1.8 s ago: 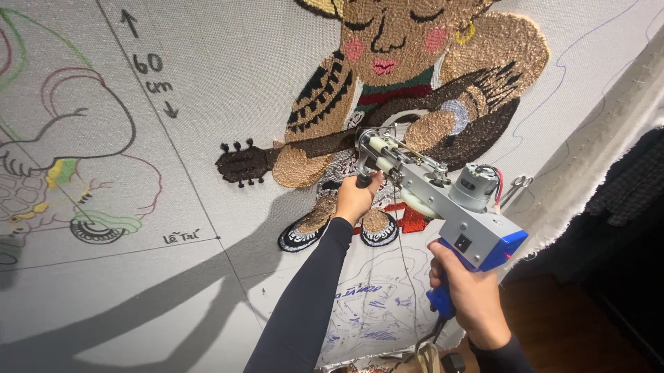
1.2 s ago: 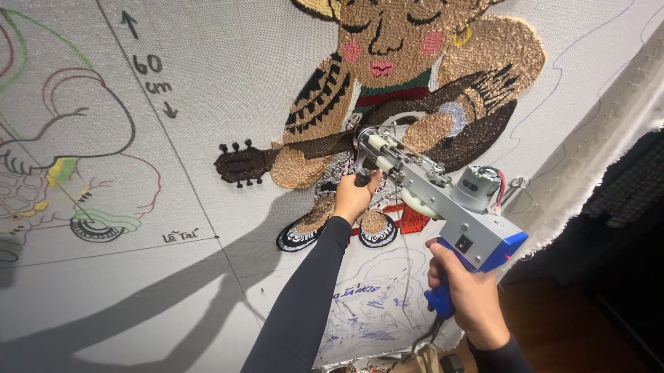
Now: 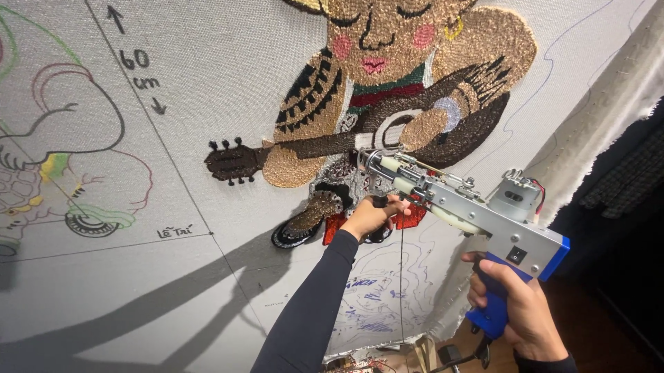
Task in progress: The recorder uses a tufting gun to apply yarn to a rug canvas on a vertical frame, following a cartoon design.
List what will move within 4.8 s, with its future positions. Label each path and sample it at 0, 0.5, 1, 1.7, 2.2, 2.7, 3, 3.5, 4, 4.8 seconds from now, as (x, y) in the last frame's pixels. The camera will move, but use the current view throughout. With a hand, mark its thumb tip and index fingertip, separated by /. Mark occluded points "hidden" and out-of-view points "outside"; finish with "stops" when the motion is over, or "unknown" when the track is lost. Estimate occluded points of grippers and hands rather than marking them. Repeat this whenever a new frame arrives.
silver and blue tufting gun: (477, 218) (472, 216) (450, 213) (443, 206) (449, 200) (468, 208) (495, 216) (505, 226) (506, 228) (489, 223)
left hand: (405, 203)/(404, 204) (402, 203)/(402, 205) (388, 194)/(388, 198) (384, 184)/(382, 187) (386, 175)/(385, 174) (397, 188)/(398, 186) (410, 192)/(408, 196) (369, 166)/(355, 163) (352, 151)/(348, 153) (412, 208)/(410, 201)
right hand: (485, 263)/(465, 259) (479, 258)/(461, 255) (440, 250)/(440, 247) (433, 243)/(436, 248) (436, 234)/(437, 240) (467, 248)/(463, 250) (497, 259)/(480, 254) (509, 269)/(490, 262) (510, 271)/(489, 266) (496, 267)/(481, 264)

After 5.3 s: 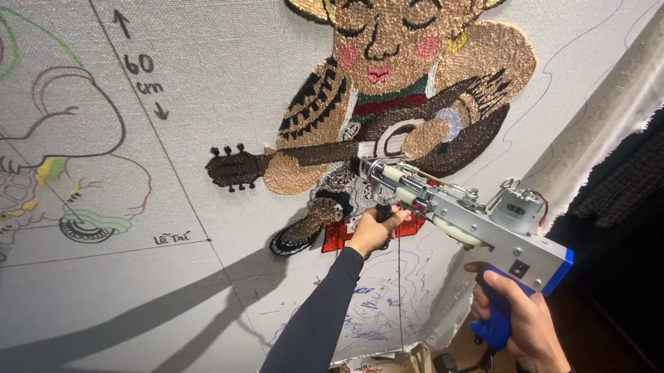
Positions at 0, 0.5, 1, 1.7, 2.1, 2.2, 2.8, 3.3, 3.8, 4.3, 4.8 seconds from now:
silver and blue tufting gun: (481, 231) (481, 231) (480, 230) (486, 230) (485, 227) (484, 227) (491, 227) (488, 226) (488, 225) (488, 224) (456, 220)
left hand: (404, 213)/(407, 216) (402, 213)/(406, 217) (400, 212)/(404, 215) (403, 213)/(403, 215) (403, 211)/(404, 213) (403, 211)/(404, 213) (405, 210)/(405, 214) (404, 210)/(404, 215) (403, 210)/(404, 213) (404, 209)/(404, 214) (388, 200)/(389, 205)
right hand: (488, 273)/(469, 271) (486, 271)/(466, 269) (486, 269)/(465, 268) (493, 271)/(473, 268) (492, 266)/(472, 265) (491, 266)/(471, 265) (499, 267)/(477, 266) (496, 265)/(474, 265) (497, 264)/(474, 264) (497, 263)/(474, 262) (451, 258)/(448, 257)

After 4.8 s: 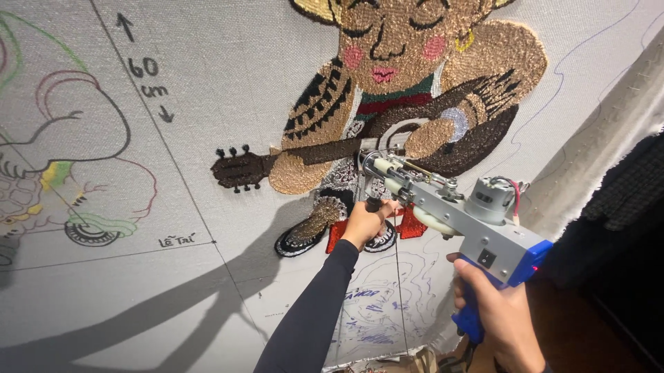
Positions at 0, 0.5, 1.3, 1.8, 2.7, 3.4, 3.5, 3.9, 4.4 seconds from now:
silver and blue tufting gun: (465, 224) (446, 224) (452, 229) (452, 227) (453, 225) (454, 220) (457, 220) (462, 218) (463, 217)
left hand: (395, 203)/(396, 207) (376, 195)/(373, 208) (398, 204)/(397, 207) (393, 201)/(392, 206) (390, 196)/(390, 202) (392, 190)/(389, 197) (392, 188)/(390, 196) (395, 188)/(390, 194) (394, 183)/(392, 189)
right hand: (459, 263)/(456, 262) (428, 261)/(432, 268) (438, 269)/(442, 269) (436, 268)/(438, 270) (436, 262)/(440, 267) (438, 259)/(441, 265) (439, 258)/(441, 265) (444, 257)/(445, 263) (448, 257)/(445, 261)

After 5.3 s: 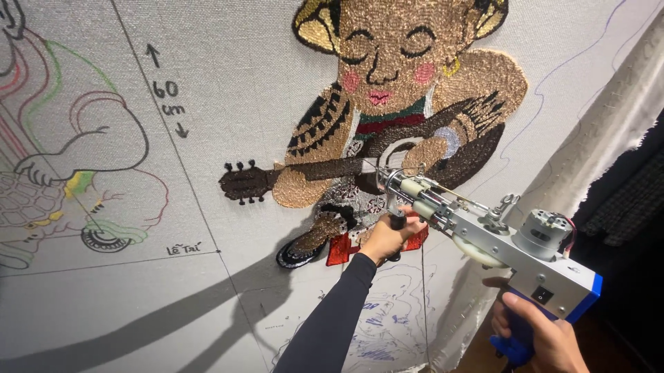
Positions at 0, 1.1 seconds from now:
silver and blue tufting gun: (502, 251) (347, 275)
left hand: (422, 225)/(422, 222) (295, 294)/(297, 296)
right hand: (508, 295)/(500, 288) (390, 207)/(388, 206)

